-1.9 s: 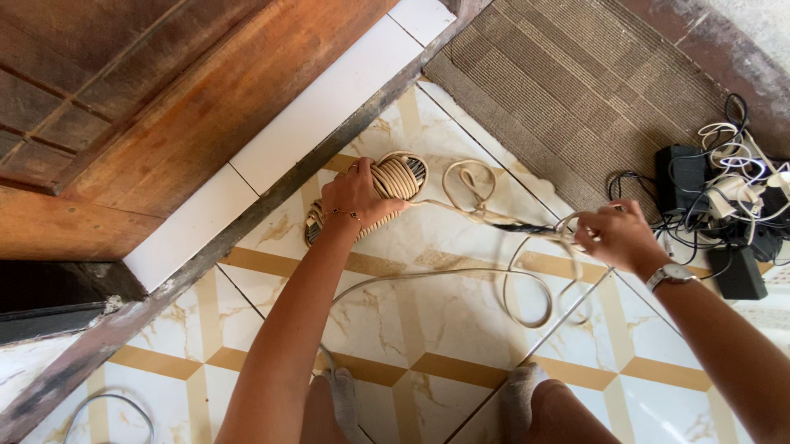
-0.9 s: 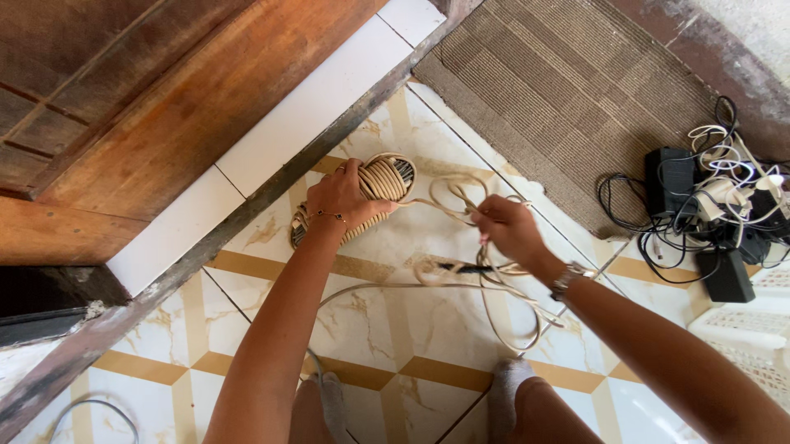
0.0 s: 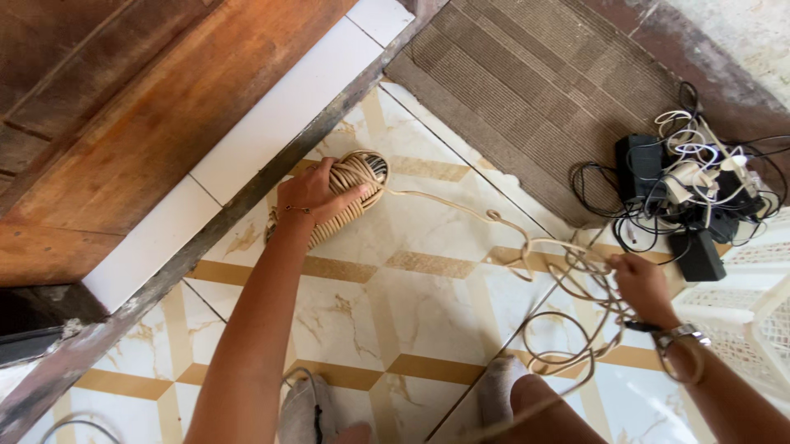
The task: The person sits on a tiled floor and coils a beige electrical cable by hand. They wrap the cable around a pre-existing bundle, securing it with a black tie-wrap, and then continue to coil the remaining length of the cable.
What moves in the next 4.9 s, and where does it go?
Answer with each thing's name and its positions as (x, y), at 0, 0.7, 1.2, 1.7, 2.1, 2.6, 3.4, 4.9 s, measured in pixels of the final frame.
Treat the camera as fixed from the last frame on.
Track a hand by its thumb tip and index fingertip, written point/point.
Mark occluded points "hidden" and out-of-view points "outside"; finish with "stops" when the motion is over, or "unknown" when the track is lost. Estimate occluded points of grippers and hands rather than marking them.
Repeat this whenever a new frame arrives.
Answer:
left hand: (367, 192)/(331, 159) (370, 195)/(328, 165) (373, 195)/(332, 161) (371, 196)/(332, 161) (338, 168)/(331, 159) (343, 169)/(328, 152) (342, 221)/(328, 155) (341, 235)/(335, 171)
right hand: (615, 260)/(611, 268) (474, 259)/(478, 244) (554, 262)/(540, 248) (362, 219)/(373, 195) (365, 210)/(364, 205) (370, 214)/(369, 207) (359, 204)/(360, 196) (388, 217)/(354, 186)

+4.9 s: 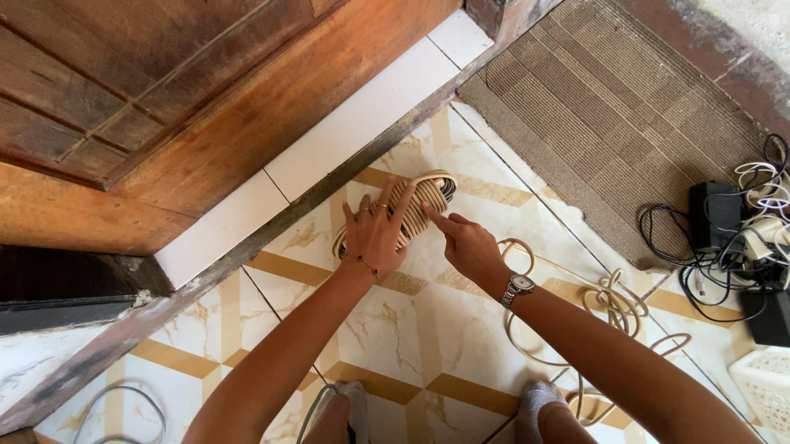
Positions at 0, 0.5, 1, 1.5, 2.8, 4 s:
coiled beige electrical cable: (395, 216) (419, 220) (453, 223) (458, 213) (451, 235) (445, 221)
left hand: (402, 247)/(409, 184) (423, 251)/(414, 174) (454, 254)/(458, 180) (460, 240)/(463, 164) (462, 257)/(455, 199) (463, 239)/(462, 162)
right hand: (452, 236)/(424, 201) (466, 231)/(447, 206) (491, 249)/(485, 229) (506, 248)/(496, 208) (481, 230)/(485, 221) (501, 233)/(506, 246)

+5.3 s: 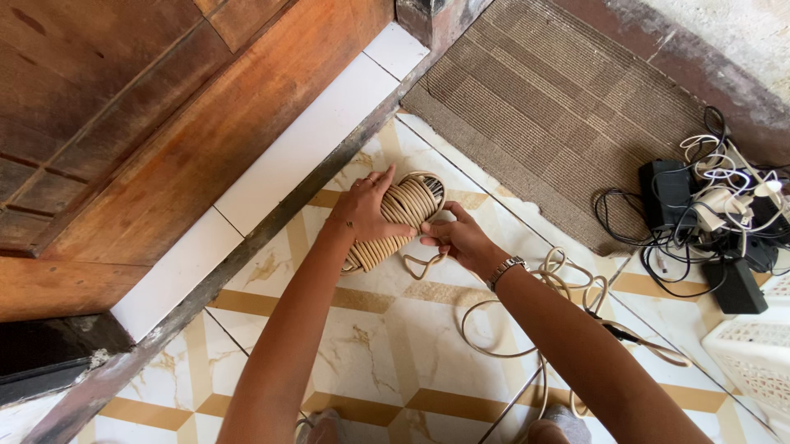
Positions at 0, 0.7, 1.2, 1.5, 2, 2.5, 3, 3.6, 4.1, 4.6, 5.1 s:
coiled beige electrical cable: (391, 222) (397, 239) (402, 257) (401, 258) (401, 257) (385, 246) (382, 237) stops
left hand: (408, 238)/(389, 162) (400, 265)/(390, 195) (408, 287)/(404, 212) (408, 289)/(409, 211) (406, 292)/(415, 206) (397, 253)/(376, 182) (393, 246)/(404, 196) (401, 258)/(406, 195) (400, 258)/(433, 226) (401, 258)/(431, 239) (396, 257)/(420, 237)
right hand: (428, 226)/(433, 210) (426, 231)/(441, 220) (443, 250)/(443, 246) (442, 257)/(442, 246) (441, 282)/(449, 255) (414, 250)/(414, 222) (433, 236)/(424, 228) (439, 257)/(424, 274) (424, 256)/(414, 269) (427, 263)/(415, 271) (440, 273)/(436, 272)

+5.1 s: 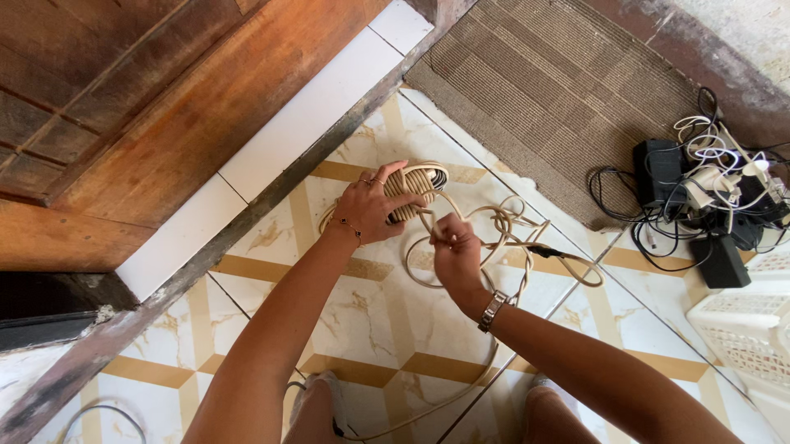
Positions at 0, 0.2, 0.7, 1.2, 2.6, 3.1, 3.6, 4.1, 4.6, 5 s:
coiled beige electrical cable: (385, 202) (386, 202) (387, 205) (386, 206) (387, 204) (385, 206) (403, 230) (387, 222) (376, 209) (371, 196)
left hand: (396, 224)/(419, 204) (401, 224)/(420, 201) (408, 208)/(428, 179) (413, 207)/(409, 162) (416, 207)/(412, 184) (404, 217)/(411, 174) (419, 246)/(400, 193) (409, 225)/(399, 176) (387, 234)/(387, 166) (383, 220)/(373, 156)
right hand: (438, 239)/(434, 237) (440, 248)/(426, 242) (431, 249)/(439, 249) (474, 246)/(452, 225) (452, 244)/(430, 220) (449, 240)/(427, 214) (460, 245)/(437, 218) (427, 226)/(417, 196) (396, 195)/(384, 171) (410, 190)/(417, 171)

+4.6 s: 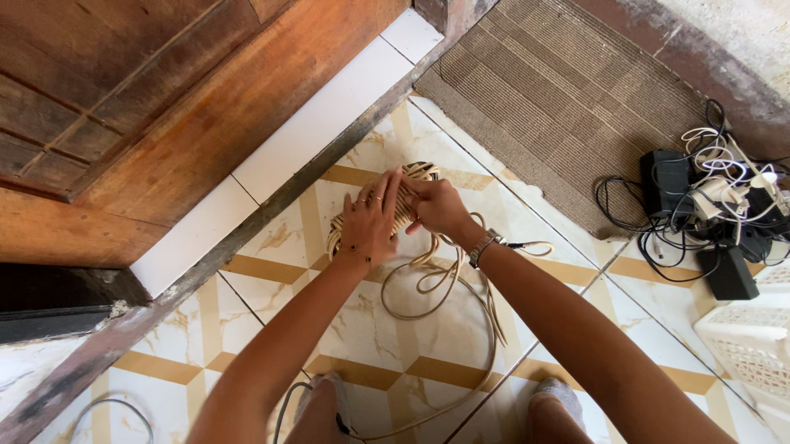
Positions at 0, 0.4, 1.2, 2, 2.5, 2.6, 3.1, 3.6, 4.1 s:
coiled beige electrical cable: (383, 212) (379, 198) (389, 196) (414, 229) (418, 232) (417, 234) (416, 234) (410, 229) (395, 218)
left hand: (393, 237)/(395, 170) (389, 222)/(381, 159) (394, 218)/(383, 157) (426, 240)/(441, 198) (431, 243)/(444, 207) (432, 242)/(445, 207) (431, 243)/(437, 190) (426, 239)/(419, 187) (404, 218)/(395, 174)
right hand: (403, 198)/(392, 175) (417, 194)/(424, 176) (530, 261)/(527, 275) (536, 297)/(530, 293) (510, 252)/(511, 236) (474, 244)/(482, 223) (471, 231)/(470, 232) (454, 228)/(454, 234) (436, 209)/(433, 206)

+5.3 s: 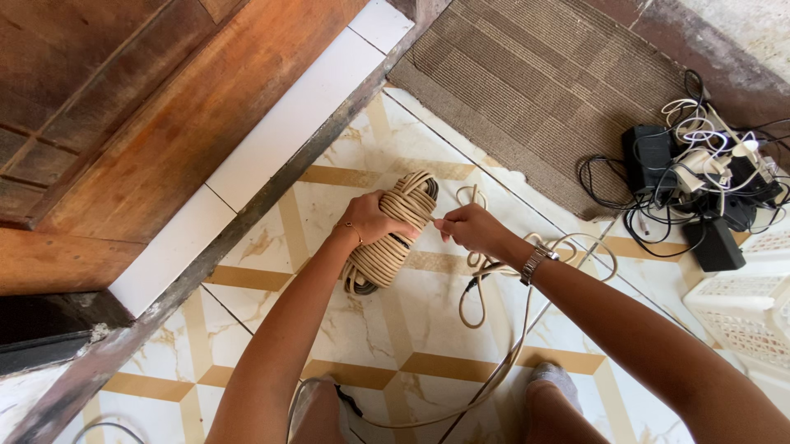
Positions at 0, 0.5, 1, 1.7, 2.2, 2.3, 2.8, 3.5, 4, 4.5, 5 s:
coiled beige electrical cable: (390, 234) (377, 225) (376, 221) (367, 207) (366, 208) (369, 211) (389, 234) (367, 217) (354, 203) stops
left hand: (414, 237)/(395, 208) (395, 212)/(385, 172) (392, 206)/(381, 182) (394, 226)/(374, 172) (388, 226)/(367, 177) (389, 226)/(372, 175) (404, 248)/(393, 191) (367, 210)/(339, 157) (384, 222)/(373, 154) (379, 211)/(374, 146) (425, 217)/(375, 150)
right hand: (437, 223)/(451, 244) (414, 204)/(424, 218) (413, 199)/(419, 200) (391, 180)/(409, 194) (380, 183)/(393, 199) (388, 188)/(398, 204) (427, 219)/(431, 228) (404, 202)/(414, 206) (380, 184)/(395, 192) (436, 234)/(448, 211) (455, 213)/(458, 188)

